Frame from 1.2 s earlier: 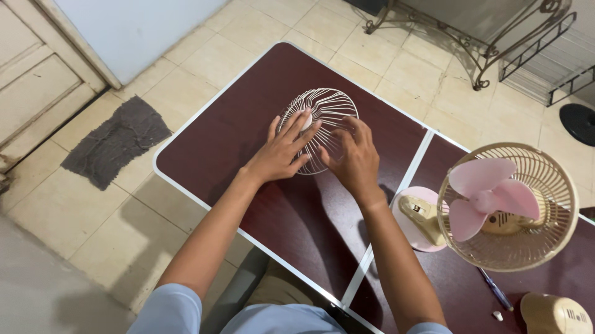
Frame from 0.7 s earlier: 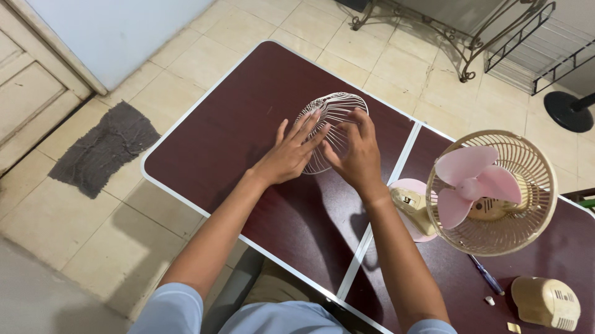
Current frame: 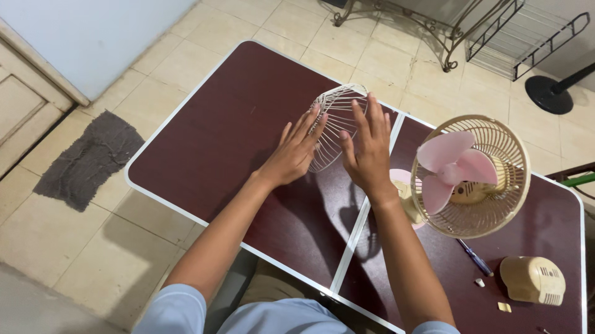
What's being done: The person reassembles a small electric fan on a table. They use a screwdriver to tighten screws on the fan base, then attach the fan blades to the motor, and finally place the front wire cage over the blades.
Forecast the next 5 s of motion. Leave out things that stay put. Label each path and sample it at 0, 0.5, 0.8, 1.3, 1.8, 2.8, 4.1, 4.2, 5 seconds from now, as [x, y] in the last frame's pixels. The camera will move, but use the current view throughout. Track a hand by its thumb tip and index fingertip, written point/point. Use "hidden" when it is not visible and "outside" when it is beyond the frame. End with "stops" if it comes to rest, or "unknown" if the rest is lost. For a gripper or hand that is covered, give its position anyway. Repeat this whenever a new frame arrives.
white wire front fan cage: [336, 124] [364, 125] [389, 131] [421, 141] [444, 151] [456, 161] [465, 163] [467, 163] [469, 165]
left hand: [314, 147]/[325, 114] [339, 148]/[354, 114] [358, 152]/[376, 119] [383, 162]/[406, 128] [401, 174]/[428, 141] [419, 189]/[437, 152] [439, 195]/[453, 165] [439, 198]/[456, 165] [443, 204]/[461, 171]
right hand: [341, 132]/[354, 102] [378, 143]/[399, 114] [400, 151]/[423, 127] [451, 172]/[474, 150] [479, 197]/[501, 183] [519, 206]/[539, 173] [530, 211]/[537, 170] [532, 211]/[537, 170] [472, 199]/[533, 171]

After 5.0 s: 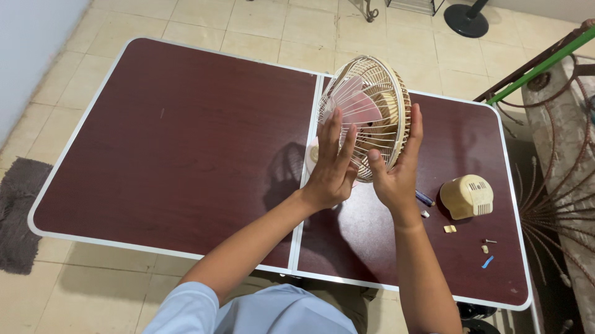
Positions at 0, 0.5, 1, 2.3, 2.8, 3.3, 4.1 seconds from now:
left hand: [355, 161]/[352, 127] [346, 165]/[349, 122] [354, 154]/[348, 112] [345, 53]/[370, 53] [356, 64]/[368, 65] [358, 67]/[367, 65] [353, 65]/[363, 67]
right hand: [370, 150]/[415, 107] [361, 151]/[418, 105] [366, 147]/[418, 107] [369, 153]/[419, 112] [368, 155]/[416, 115] [368, 158]/[415, 117] [362, 159]/[412, 117]

